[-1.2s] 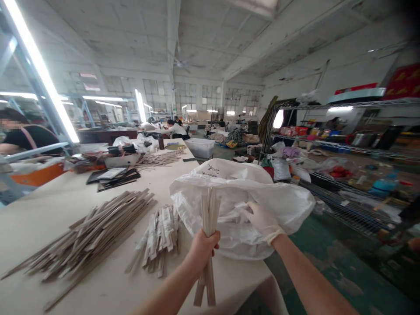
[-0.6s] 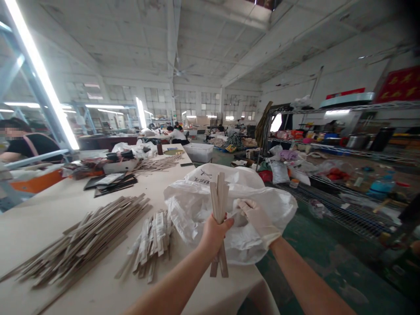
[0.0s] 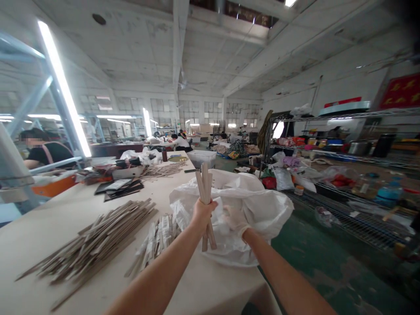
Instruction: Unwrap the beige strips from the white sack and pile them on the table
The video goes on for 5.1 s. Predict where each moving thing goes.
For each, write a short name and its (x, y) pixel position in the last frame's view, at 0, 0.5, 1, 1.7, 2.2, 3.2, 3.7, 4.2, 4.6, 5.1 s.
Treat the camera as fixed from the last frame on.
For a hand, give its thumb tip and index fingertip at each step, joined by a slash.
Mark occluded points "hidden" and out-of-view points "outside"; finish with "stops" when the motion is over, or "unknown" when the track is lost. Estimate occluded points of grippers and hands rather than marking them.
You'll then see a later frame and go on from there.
bundle of beige strips: (206, 207) (184, 217) (177, 260) (155, 292) (146, 293) (121, 295) (134, 269) (146, 259) (178, 267) (194, 262)
left hand: (217, 203)/(211, 202) (200, 216)/(195, 213) (189, 260)/(185, 260) (165, 291)/(161, 305) (154, 291)/(153, 306) (136, 298)/(127, 314) (146, 273)/(142, 294) (157, 246)/(158, 246) (192, 262)/(189, 268) (208, 256)/(203, 257)

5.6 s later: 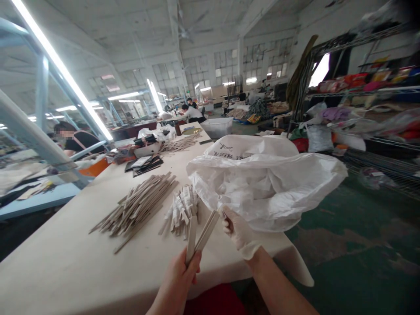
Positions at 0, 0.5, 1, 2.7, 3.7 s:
bundle of beige strips: (194, 248) (192, 250) (178, 243) hidden (57, 261)
single beige strip: hidden (205, 224) (201, 232) hidden hidden
left hand: (202, 253)/(197, 265) (201, 244)/(197, 251) (187, 245)/(185, 252) unknown
right hand: (224, 207)/(224, 215) (205, 226)/(210, 234) (211, 213)/(200, 223) (171, 185)/(176, 190) (93, 221)/(100, 231)

